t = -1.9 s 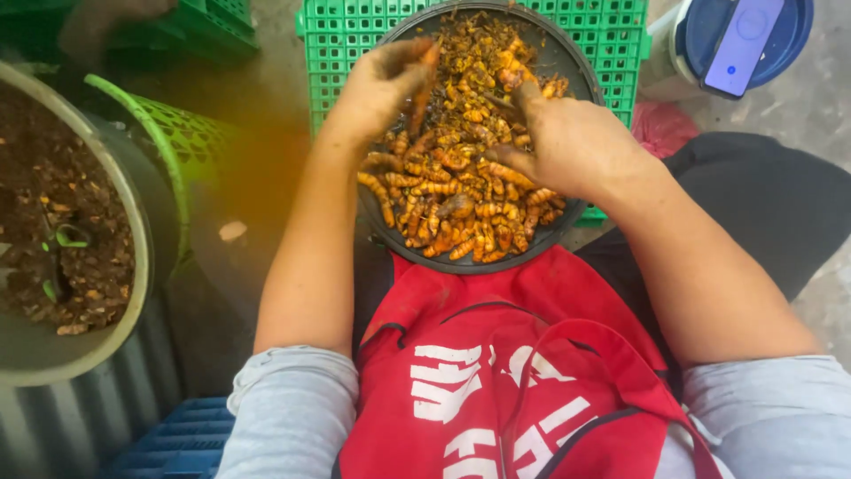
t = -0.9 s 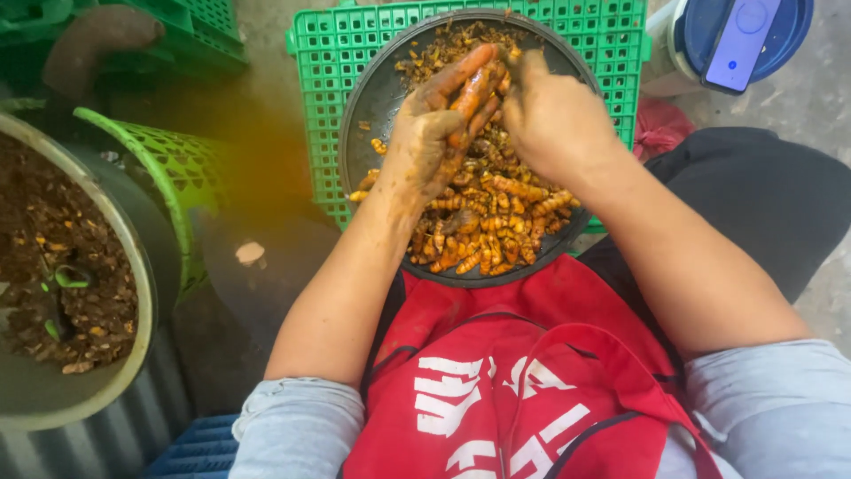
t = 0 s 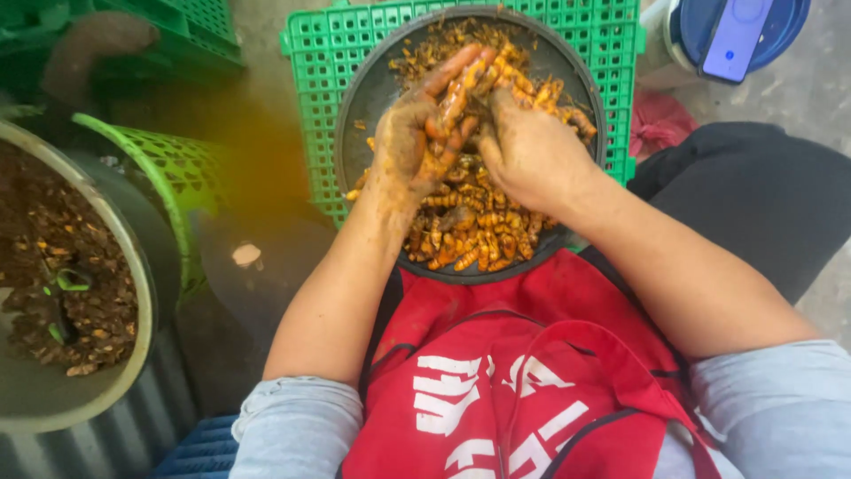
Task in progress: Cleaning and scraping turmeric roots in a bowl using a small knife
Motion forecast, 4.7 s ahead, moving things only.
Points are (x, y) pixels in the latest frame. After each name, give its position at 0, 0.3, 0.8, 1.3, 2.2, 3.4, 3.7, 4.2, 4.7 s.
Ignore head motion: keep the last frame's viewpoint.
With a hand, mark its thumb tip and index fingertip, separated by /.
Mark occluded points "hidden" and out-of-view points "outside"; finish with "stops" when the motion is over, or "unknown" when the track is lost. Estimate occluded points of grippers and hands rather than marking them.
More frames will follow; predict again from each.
small wooden-handled knife: (489, 109) (498, 90) (507, 82) (496, 98) hidden (480, 94) hidden hidden hidden
left hand: (442, 127)/(476, 52) (448, 127)/(482, 59) (448, 125)/(483, 56) (465, 135)/(485, 55) (371, 70)/(460, 58) (451, 73)/(465, 51) (448, 79)/(463, 54) (449, 77)/(465, 56) (454, 71)/(458, 58)
right hand: (486, 132)/(498, 114) (500, 114)/(499, 103) (508, 99)/(518, 108) (495, 116)/(505, 101) (467, 157)/(479, 143) (474, 113)/(487, 78) (472, 123)/(489, 104) (475, 129)/(483, 103) (457, 150)/(472, 127)

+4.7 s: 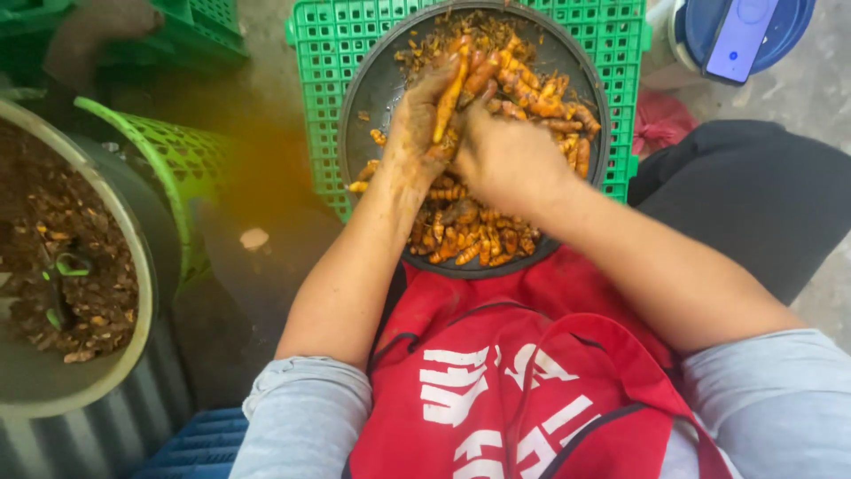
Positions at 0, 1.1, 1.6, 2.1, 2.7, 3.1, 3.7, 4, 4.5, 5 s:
long orange turmeric root: (449, 97) (448, 105) (454, 94) (478, 102) (469, 113) (466, 113) (470, 98) (467, 101) (461, 105) (461, 105)
small wooden-handled knife: hidden hidden (499, 84) (514, 74) (512, 71) (491, 96) (501, 84) (498, 85) hidden hidden
left hand: (461, 65)/(464, 53) (453, 72)/(463, 48) (450, 55)/(473, 40) (469, 136)/(487, 68) (458, 140)/(478, 86) (460, 138)/(473, 87) (453, 123)/(477, 67) (447, 118)/(474, 64) (449, 118)/(468, 68) (402, 53)/(477, 59)
right hand: (461, 144)/(476, 122) (461, 158)/(477, 144) (491, 102)/(513, 80) (503, 86)/(532, 60) (508, 89)/(531, 76) (495, 118)/(509, 101) (502, 105)/(511, 95) (501, 95)/(519, 93) (485, 127)/(500, 103) (487, 122)/(501, 111)

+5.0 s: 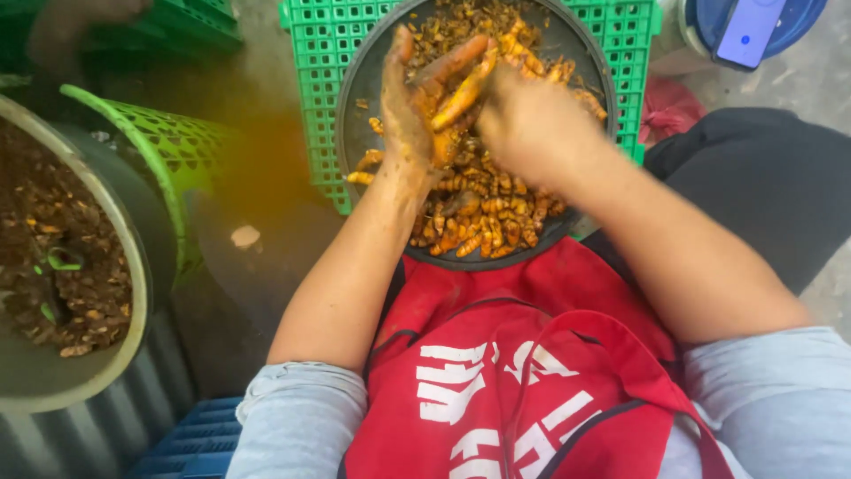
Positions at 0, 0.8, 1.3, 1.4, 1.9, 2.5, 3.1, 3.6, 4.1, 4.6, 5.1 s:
small wooden-handled knife: hidden (509, 75) hidden hidden hidden hidden hidden (472, 102) (493, 73) (489, 76) (495, 87)
left hand: (401, 38)/(480, 44) (396, 38)/(467, 40) (405, 36)/(474, 35) (387, 43)/(458, 36) (372, 45)/(439, 27) (369, 54)/(372, 31) (365, 53)/(460, 45) (367, 41)/(466, 42) (365, 42)/(475, 36) (362, 45)/(473, 46) (373, 39)/(482, 49)
right hand: (489, 110)/(504, 98) (507, 93)/(528, 88) (501, 96)/(516, 81) (471, 145)/(483, 127) (479, 129)/(495, 122) (459, 156)/(471, 144) (458, 161)/(467, 144) (475, 126)/(470, 89) (493, 101)/(507, 85) (486, 102)/(496, 59) (487, 96)/(501, 84)

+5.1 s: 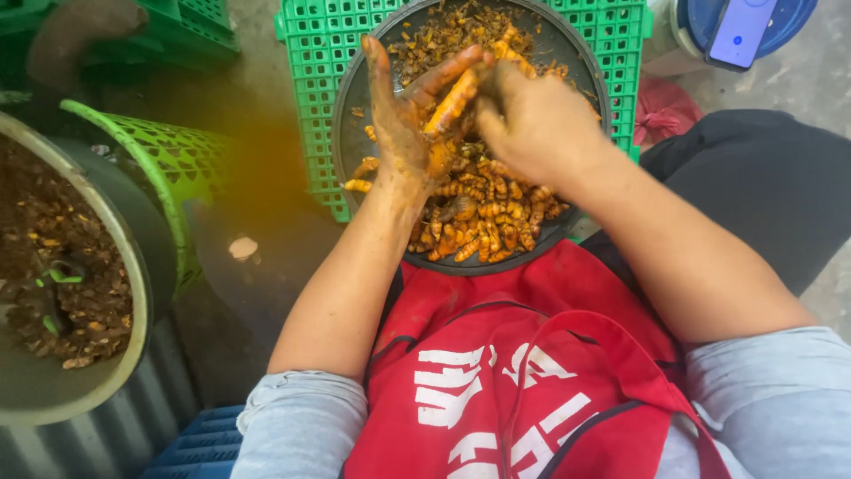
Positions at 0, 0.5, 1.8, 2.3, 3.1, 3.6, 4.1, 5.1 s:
long orange turmeric root: (452, 101) (451, 87) (452, 85) (450, 86) stops
small wooden-handled knife: (491, 90) (495, 75) (483, 75) (478, 83) (472, 100) (459, 99) (469, 92) (459, 105)
left hand: (367, 46)/(477, 53) (361, 46)/(475, 40) (377, 44)/(476, 27) (382, 48)/(474, 31) (365, 48)/(472, 33) (360, 46)/(459, 39) (367, 47)/(467, 34) (351, 50)/(457, 35)
right hand: (483, 100)/(497, 87) (464, 111)/(500, 70) (450, 100)/(481, 50) (451, 96)/(459, 100) (439, 114)/(478, 52) (440, 118)/(457, 90) (438, 120)/(470, 73) (430, 129)/(458, 75)

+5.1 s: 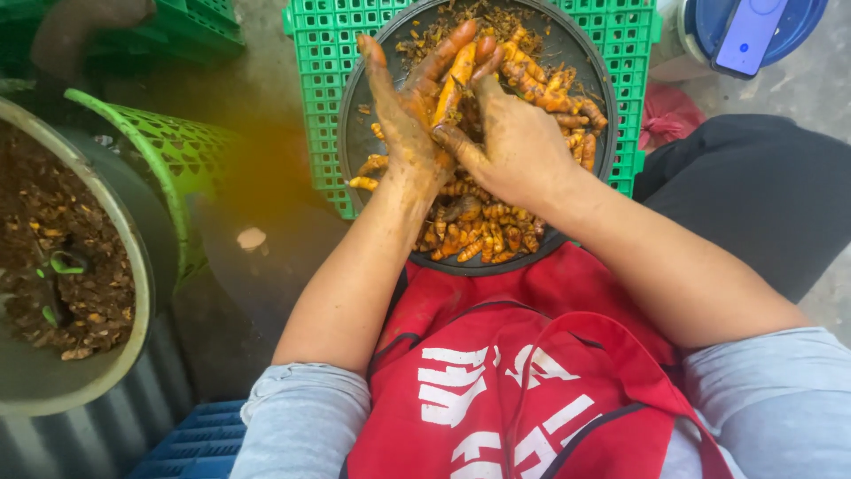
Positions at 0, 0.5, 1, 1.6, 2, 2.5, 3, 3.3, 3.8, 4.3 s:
small wooden-handled knife: (469, 104) (466, 120) (474, 96) (470, 106) (461, 121) (460, 117) (457, 117) (449, 134) (453, 138) (484, 107)
left hand: (363, 46)/(469, 34) (370, 41)/(470, 36) (367, 39)/(479, 31) (372, 41)/(475, 34) (370, 44)/(478, 31) (360, 45)/(465, 34) (356, 48)/(456, 31) (351, 46)/(452, 35) (359, 50)/(450, 33) (362, 35)/(466, 31)
right hand: (440, 128)/(469, 74) (449, 133)/(466, 124) (464, 107)/(474, 83) (446, 131)/(467, 82) (440, 132)/(465, 124) (447, 129)/(469, 122) (458, 135)/(469, 118) (459, 159)/(471, 142) (457, 162)/(472, 150) (487, 128)/(482, 102)

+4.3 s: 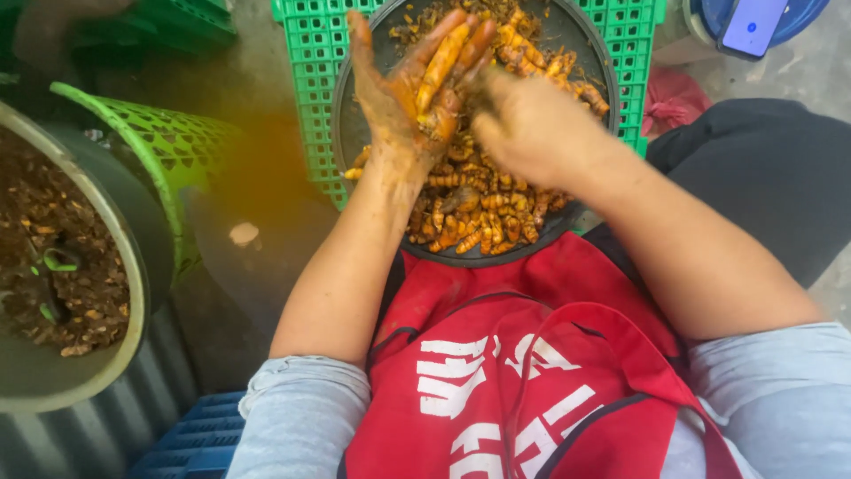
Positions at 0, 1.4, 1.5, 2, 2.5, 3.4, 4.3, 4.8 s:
long orange turmeric root: (441, 67) (452, 72) (451, 73) (448, 64) (455, 62) (438, 74) (451, 85) (459, 79)
small wooden-handled knife: (480, 96) (452, 129) (450, 131) hidden hidden (502, 46) (510, 63) (509, 63)
left hand: (351, 23)/(461, 17) (373, 26)/(472, 20) (368, 27)/(465, 24) (400, 20)/(470, 12) (446, 107)/(469, 23) (428, 66)/(457, 27) (450, 68)/(462, 55) (457, 66)/(456, 64)
right hand: (483, 118)/(478, 91) (477, 106)/(492, 93) (449, 158)/(463, 138) (474, 126)/(463, 102) (509, 66)/(523, 69) (493, 55)/(507, 75) (488, 70)/(489, 6) (487, 68)/(467, 31)

